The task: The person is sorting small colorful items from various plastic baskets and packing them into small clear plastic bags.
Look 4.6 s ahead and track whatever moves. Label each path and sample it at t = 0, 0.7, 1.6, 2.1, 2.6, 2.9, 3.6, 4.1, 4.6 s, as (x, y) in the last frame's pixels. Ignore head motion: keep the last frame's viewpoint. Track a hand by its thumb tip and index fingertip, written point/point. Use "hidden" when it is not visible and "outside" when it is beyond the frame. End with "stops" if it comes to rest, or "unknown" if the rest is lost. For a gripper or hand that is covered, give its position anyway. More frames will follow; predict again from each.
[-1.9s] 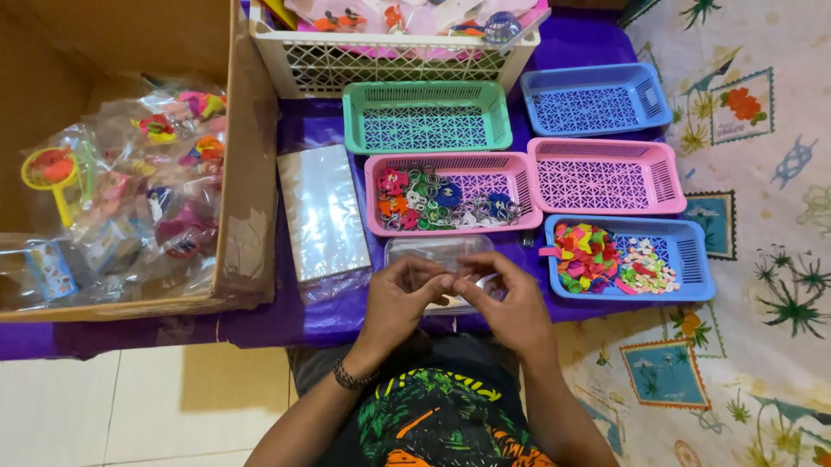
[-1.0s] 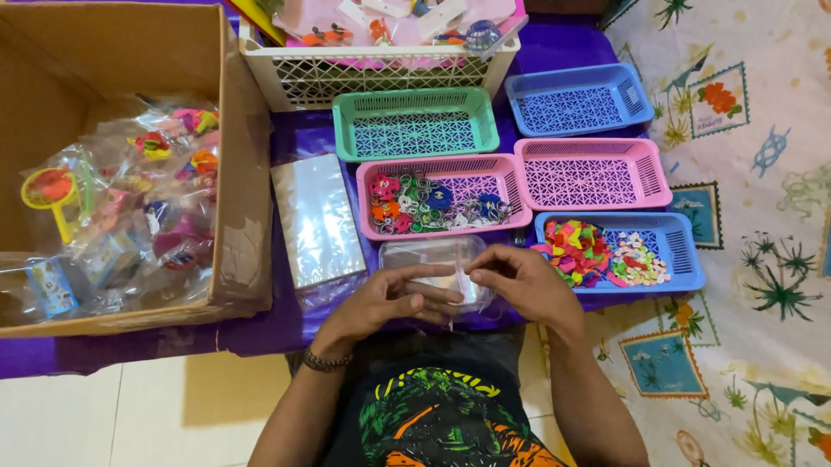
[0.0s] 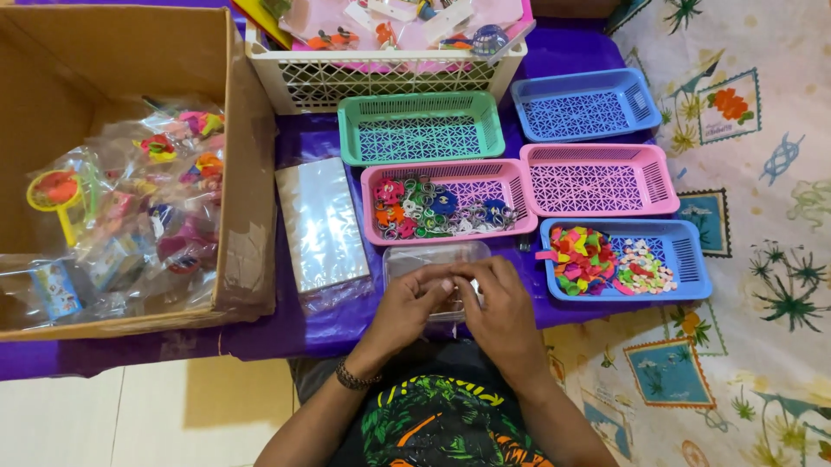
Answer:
small clear zip bag: (451, 293) (444, 314) (436, 326) (439, 327) (442, 338) (437, 337) (437, 309) (426, 303) (422, 302)
left hand: (454, 283)/(462, 262) (452, 323)/(473, 274) (447, 325)/(460, 280) (444, 327)/(463, 280) (444, 338)/(472, 292) (445, 333)/(473, 285) (407, 277)/(455, 258) (394, 277)/(443, 251) (397, 276)/(445, 250)
right hand: (457, 279)/(451, 268) (454, 289)/(449, 291) (442, 300)/(428, 290) (443, 300)/(438, 299) (445, 313)/(442, 314) (445, 314)/(440, 310) (451, 290)/(440, 277) (479, 206)/(477, 199) (456, 204)/(467, 196)

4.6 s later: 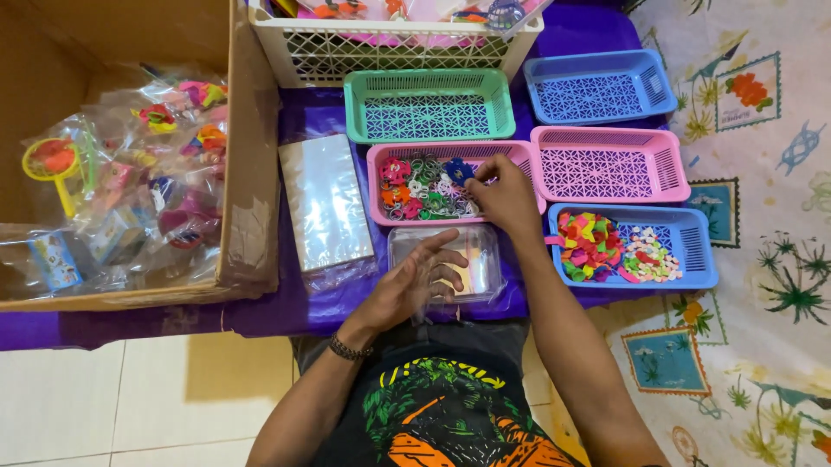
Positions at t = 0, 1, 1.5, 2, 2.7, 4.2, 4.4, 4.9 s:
blue keychain: (458, 171) (436, 248) (421, 301) (426, 295) (421, 297) hidden hidden hidden
white keychain: hidden hidden hidden hidden (453, 182) (430, 278) stops
left hand: (407, 258)/(455, 233) (416, 270)/(455, 243) (412, 294)/(458, 237) (428, 299)/(459, 235) (426, 301)/(458, 238) (428, 310)/(461, 238) stops
right hand: (466, 186)/(477, 178) (454, 246)/(431, 252) (490, 248)/(484, 240) (479, 183)/(478, 176) (453, 184)/(456, 181) (476, 184)/(471, 180) (450, 195)/(448, 192) (474, 193)/(473, 169)

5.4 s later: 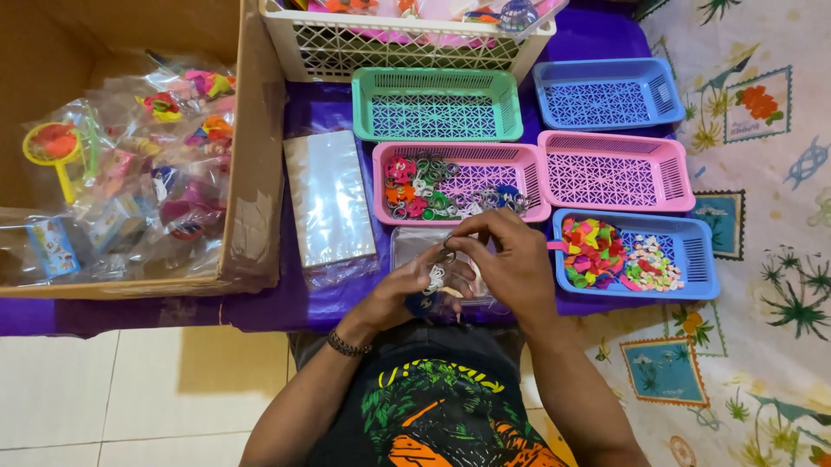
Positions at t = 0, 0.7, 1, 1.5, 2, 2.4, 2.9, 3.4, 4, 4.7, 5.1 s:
small clear zip bag: (435, 288) (435, 288) (434, 288) (455, 293) (471, 275) (471, 278) (475, 267) (473, 275) stops
blue keychain: (418, 302) (418, 300) (417, 301) (439, 294) (463, 287) (463, 300) (469, 281) (465, 301) (462, 296) (461, 300) (467, 295)
white keychain: (432, 283) (428, 284) (429, 280) (450, 293) (465, 275) (464, 292) hidden hidden hidden hidden hidden
pale keychain with metal ring: (440, 265) (434, 276) (434, 273) (461, 294) (478, 269) (466, 279) hidden hidden hidden hidden hidden
left hand: (422, 286)/(460, 243) (398, 246)/(461, 239) (414, 279)/(462, 237) (459, 314)/(469, 237) (453, 260)/(478, 249) (455, 255)/(477, 240) (449, 249)/(453, 233) (449, 254)/(452, 243) (443, 248)/(445, 237) (443, 253)/(448, 245) (445, 258)/(455, 247)
right hand: (449, 239)/(454, 228) (438, 258)/(436, 261) (474, 241)/(469, 227) (471, 284)/(473, 277) (507, 256)/(509, 252) (509, 251)/(506, 249) (512, 249)/(509, 247) (510, 250)/(510, 250) (511, 255)/(516, 245) (518, 258)/(517, 262) (525, 254)/(524, 260)

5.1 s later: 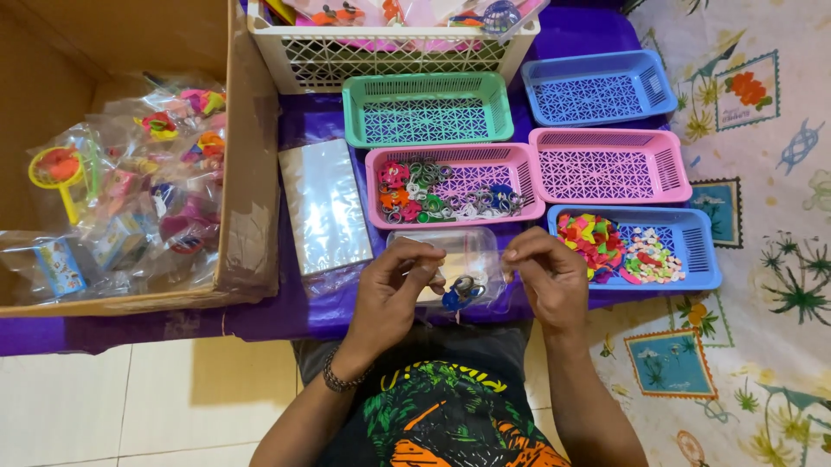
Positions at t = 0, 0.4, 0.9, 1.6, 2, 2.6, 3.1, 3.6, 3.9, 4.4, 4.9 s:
blue keychain: (456, 298) (456, 298) (455, 291) (456, 289) (457, 269) (456, 286) (461, 282) (458, 285) (456, 288) (453, 292) (451, 301)
left hand: (431, 262)/(440, 251) (430, 262)/(440, 263) (446, 273)/(439, 262) (437, 267)/(429, 255) (432, 265)/(418, 260) (440, 278)/(418, 238) (462, 279)/(439, 219) (461, 278)/(439, 224) (458, 277)/(438, 225) (434, 277)/(435, 223) (427, 270)/(435, 217)
right hand: (512, 255)/(511, 261) (515, 258)/(510, 261) (520, 260)/(507, 259) (508, 257)/(513, 255) (508, 253)/(529, 259) (508, 260)/(533, 255) (502, 269)/(517, 247) (462, 281)/(487, 225) (460, 280)/(486, 231) (477, 269)/(489, 233) (493, 262)/(499, 240)

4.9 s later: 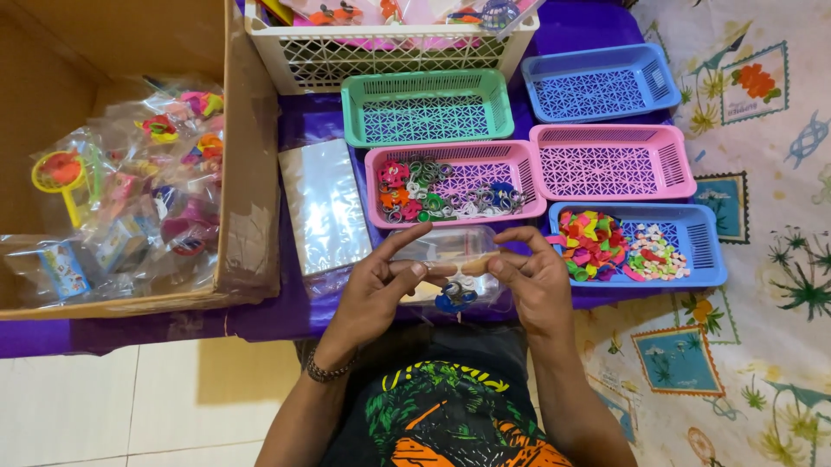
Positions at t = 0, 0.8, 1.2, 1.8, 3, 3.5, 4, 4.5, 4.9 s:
small clear zip bag: (457, 280) (461, 267) (460, 270) (457, 269) (401, 284) (189, 204) (160, 231) (146, 214) (146, 214)
blue keychain: (452, 300) (460, 276) (460, 279) (458, 279) (406, 302) (212, 218) (182, 219) (152, 220) (152, 220)
white keychain: hidden hidden hidden hidden (402, 278) (187, 195) (162, 204) (139, 211) (139, 211)
pale keychain with metal ring: hidden hidden hidden hidden (412, 270) (192, 180) hidden hidden hidden
left hand: (427, 269)/(435, 216) (439, 267)/(432, 223) (438, 268)/(428, 229) (440, 278)/(425, 233) (386, 267)/(382, 261) (152, 195)/(142, 178) (62, 215)/(16, 189) (282, 298)/(271, 292) (426, 283)/(423, 269)
right hand: (494, 261)/(501, 238) (502, 257)/(510, 228) (486, 265)/(509, 226) (481, 265)/(502, 227) (420, 282)/(421, 263) (204, 193)/(207, 178) (179, 248)/(146, 231) (353, 293)/(336, 287) (489, 279)/(478, 266)

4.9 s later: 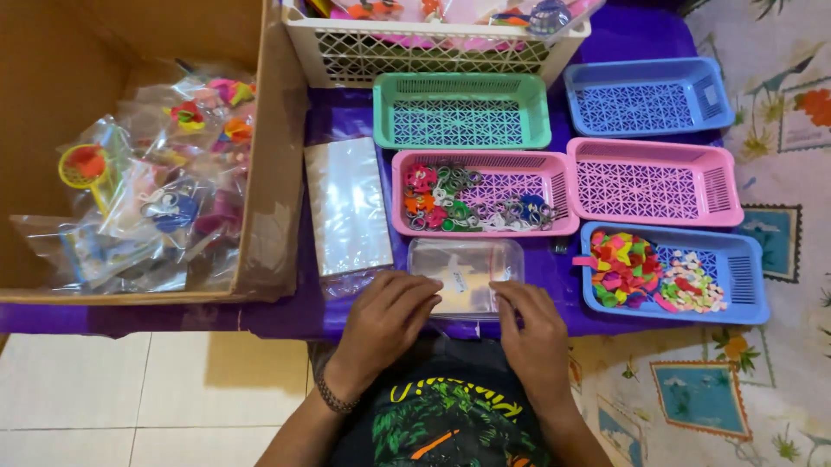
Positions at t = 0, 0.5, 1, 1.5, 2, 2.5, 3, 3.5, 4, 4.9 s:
small clear zip bag: (470, 280) (470, 280) (470, 280) (473, 282) (477, 279) (475, 274) (479, 272) (481, 273) (480, 278) (491, 270)
left hand: (438, 299)/(437, 285) (465, 271)/(465, 263) (467, 273)/(467, 270) (469, 273)/(472, 268) (469, 277)/(471, 263) (471, 279)/(472, 261) (469, 277)/(471, 266) (470, 278)/(477, 269) (462, 288)/(485, 273) (479, 280)/(489, 253)
right hand: (502, 300)/(492, 286) (506, 280)/(495, 273) (498, 285)/(491, 276) (476, 295)/(479, 281) (474, 293)/(487, 269) (472, 290)/(492, 251) (481, 290)/(507, 255) (474, 294)/(504, 258) (483, 298)/(488, 269) (486, 293)/(504, 276)

